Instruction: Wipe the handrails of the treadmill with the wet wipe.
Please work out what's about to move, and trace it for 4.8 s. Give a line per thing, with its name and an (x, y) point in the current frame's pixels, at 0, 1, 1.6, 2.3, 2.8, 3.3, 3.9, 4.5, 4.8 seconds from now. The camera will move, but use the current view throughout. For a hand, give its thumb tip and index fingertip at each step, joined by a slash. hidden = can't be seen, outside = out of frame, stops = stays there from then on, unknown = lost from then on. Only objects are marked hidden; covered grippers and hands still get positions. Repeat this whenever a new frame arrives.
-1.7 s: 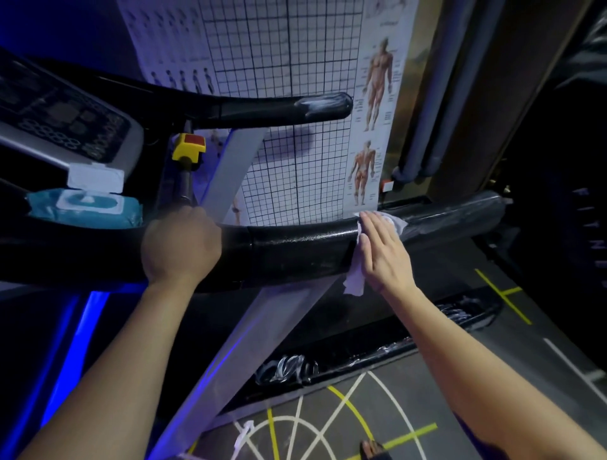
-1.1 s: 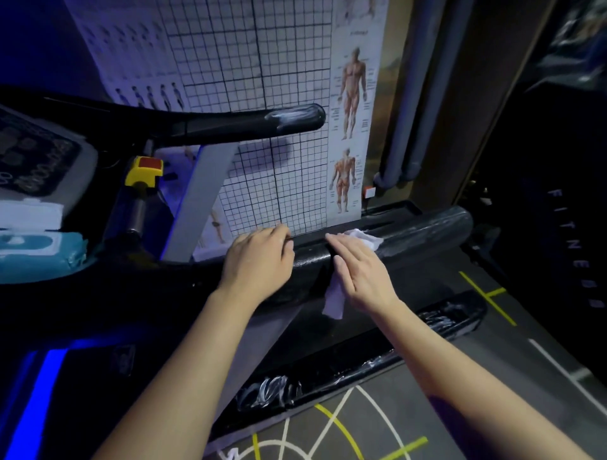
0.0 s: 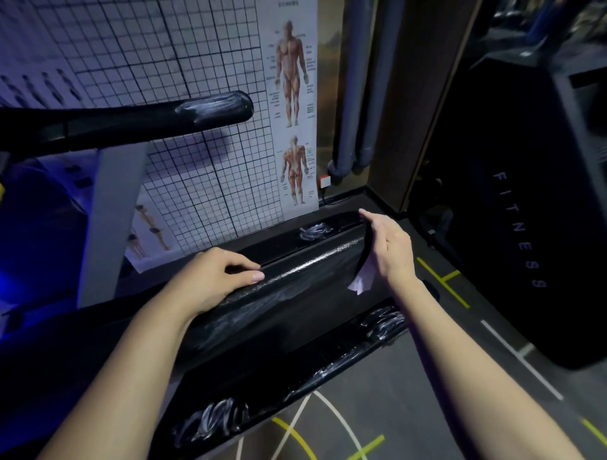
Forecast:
white wet wipe: (366, 273) (369, 237) (396, 251) (400, 250) (310, 330) (167, 418) (209, 373) (191, 366) (53, 430)
left hand: (263, 274)/(261, 271) (262, 271)/(262, 269) (262, 271)/(261, 270) (260, 270)/(260, 268) (218, 264)/(219, 247) outside/(11, 345) outside outside outside
right hand: (377, 221)/(361, 214) (361, 260)/(364, 245) (413, 246)/(406, 239) (428, 241)/(417, 234) (333, 297)/(322, 296) (176, 394)/(169, 397) (211, 381)/(207, 386) (205, 369)/(201, 375) (74, 425)/(71, 445)

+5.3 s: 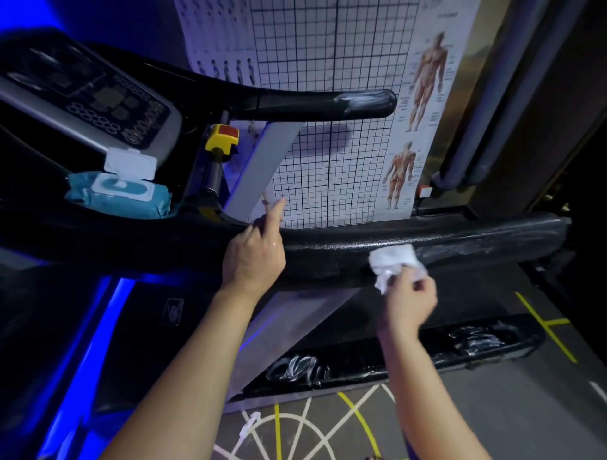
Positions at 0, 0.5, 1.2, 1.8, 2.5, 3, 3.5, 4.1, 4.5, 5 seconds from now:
white wet wipe: (396, 264) (345, 269) (444, 267) (429, 256) (407, 264) (496, 259) (389, 222) (514, 221) (426, 248) (464, 269)
left hand: (270, 225)/(278, 195) (269, 227)/(278, 205) (275, 227)/(280, 214) (351, 220)/(347, 224) (347, 223)/(344, 225) (349, 221)/(345, 226) (345, 226)/(342, 213) (341, 227)/(342, 214) (342, 225)/(342, 214) (363, 217)/(359, 214)
right hand: (412, 266)/(403, 276) (329, 273)/(329, 287) (449, 266)/(439, 264) (459, 253)/(439, 249) (435, 259)/(406, 263) (529, 254)/(502, 257) (376, 233)/(373, 234) (506, 233)/(499, 237) (410, 266)/(413, 246) (440, 282)/(435, 282)

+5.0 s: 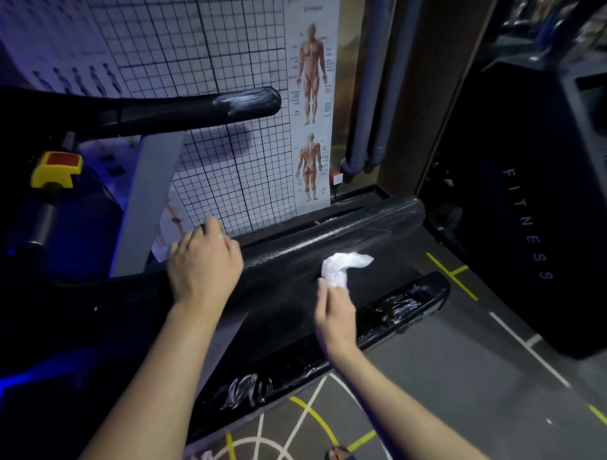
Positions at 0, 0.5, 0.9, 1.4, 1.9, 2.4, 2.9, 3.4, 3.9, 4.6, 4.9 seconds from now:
white wet wipe: (342, 267) (371, 251) (376, 272) (350, 255) (339, 259) (419, 220) (352, 207) (421, 188) (398, 206) (417, 214) (378, 236)
left hand: (220, 240)/(216, 238) (297, 218)/(289, 223) (294, 217)/(289, 223) stops
right hand: (322, 285)/(320, 284) (360, 257)/(351, 278) (386, 244)/(379, 266) (330, 252)/(328, 270) (326, 267)/(316, 288) (395, 227)/(387, 245) (350, 221)/(344, 209) (413, 195)/(404, 196) (381, 227)/(385, 221) (391, 219)/(395, 215) (343, 253)/(350, 245)

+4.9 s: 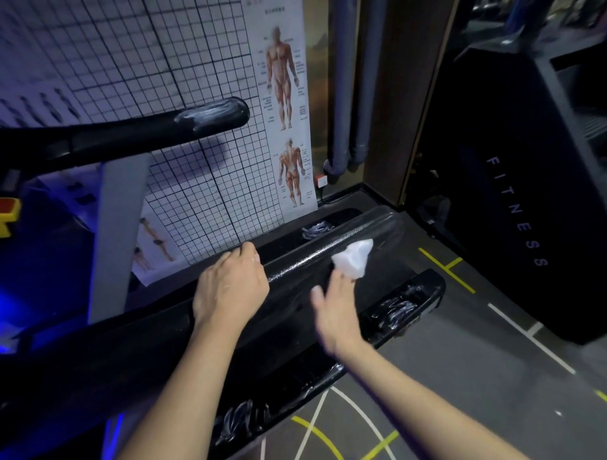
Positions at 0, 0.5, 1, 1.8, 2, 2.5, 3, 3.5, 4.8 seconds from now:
white wet wipe: (353, 259) (403, 246) (396, 229) (334, 253) (246, 321) (247, 306) (327, 287) (284, 304) (366, 276)
left hand: (249, 250)/(249, 256) (248, 251)/(247, 256) (249, 251)/(248, 258) (248, 248)/(251, 247) (200, 266)/(204, 257) (140, 304)/(133, 325) (133, 303)/(132, 325) (133, 305)/(134, 324) (233, 270)/(223, 284)
right hand: (314, 284)/(324, 270) (374, 249)/(372, 246) (376, 242)/(372, 235) (323, 280)/(328, 256) (250, 348)/(237, 324) (252, 319)/(249, 306) (332, 294)/(328, 287) (301, 294)/(297, 286) (382, 281)/(382, 279)

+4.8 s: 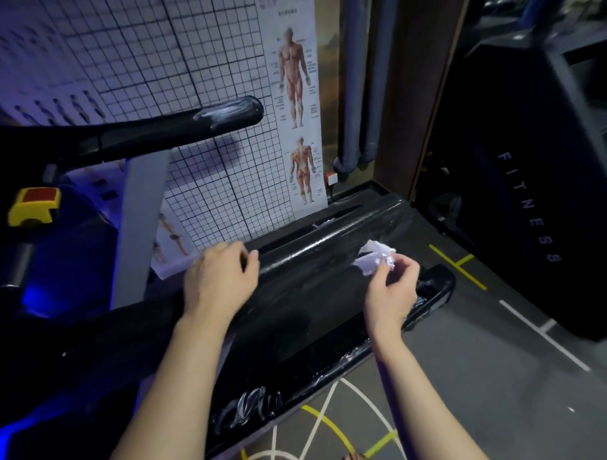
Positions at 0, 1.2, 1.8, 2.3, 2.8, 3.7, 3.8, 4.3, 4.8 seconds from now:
white wet wipe: (375, 257) (409, 225) (371, 263) (312, 288) (265, 309) (115, 309) (174, 290) (124, 331) (46, 370)
left hand: (254, 248)/(245, 262) (351, 226)/(335, 213) (319, 227)/(318, 214) (224, 281)/(223, 266) (133, 350)/(139, 327) outside outside outside outside
right hand: (390, 261)/(390, 259) (409, 247)/(412, 222) (382, 279)/(374, 269) (331, 305)/(318, 295) (288, 323)/(273, 305) (138, 339)/(109, 324) (188, 310)/(174, 298) (152, 355)/(123, 344) (59, 383)/(55, 376)

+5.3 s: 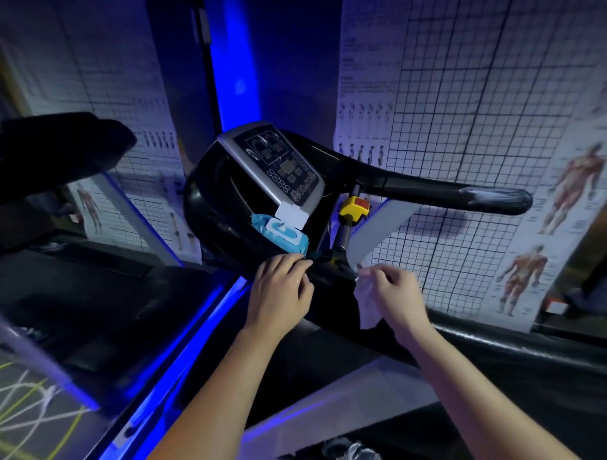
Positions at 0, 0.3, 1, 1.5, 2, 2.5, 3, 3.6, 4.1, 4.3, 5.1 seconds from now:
white wet wipe: (367, 300) (339, 262) (313, 230) (299, 213) (339, 166) (470, 310) outside outside outside outside outside
white wet wipe: hidden hidden hidden (285, 212) (317, 164) (404, 313) outside outside (522, 348) (526, 343) outside
left hand: (302, 278)/(307, 264) (292, 242)/(295, 238) (290, 243)/(292, 238) (289, 245)/(292, 239) (292, 242)/(292, 232) (410, 283)/(421, 268) outside (567, 422)/(572, 422) (516, 342)/(509, 344) (513, 330)/(511, 334) outside
right hand: (379, 276)/(359, 278) (349, 244)/(332, 247) (274, 225)/(279, 225) (283, 194)/(290, 203) (331, 138)/(328, 150) (440, 263)/(444, 281) outside outside outside outside outside

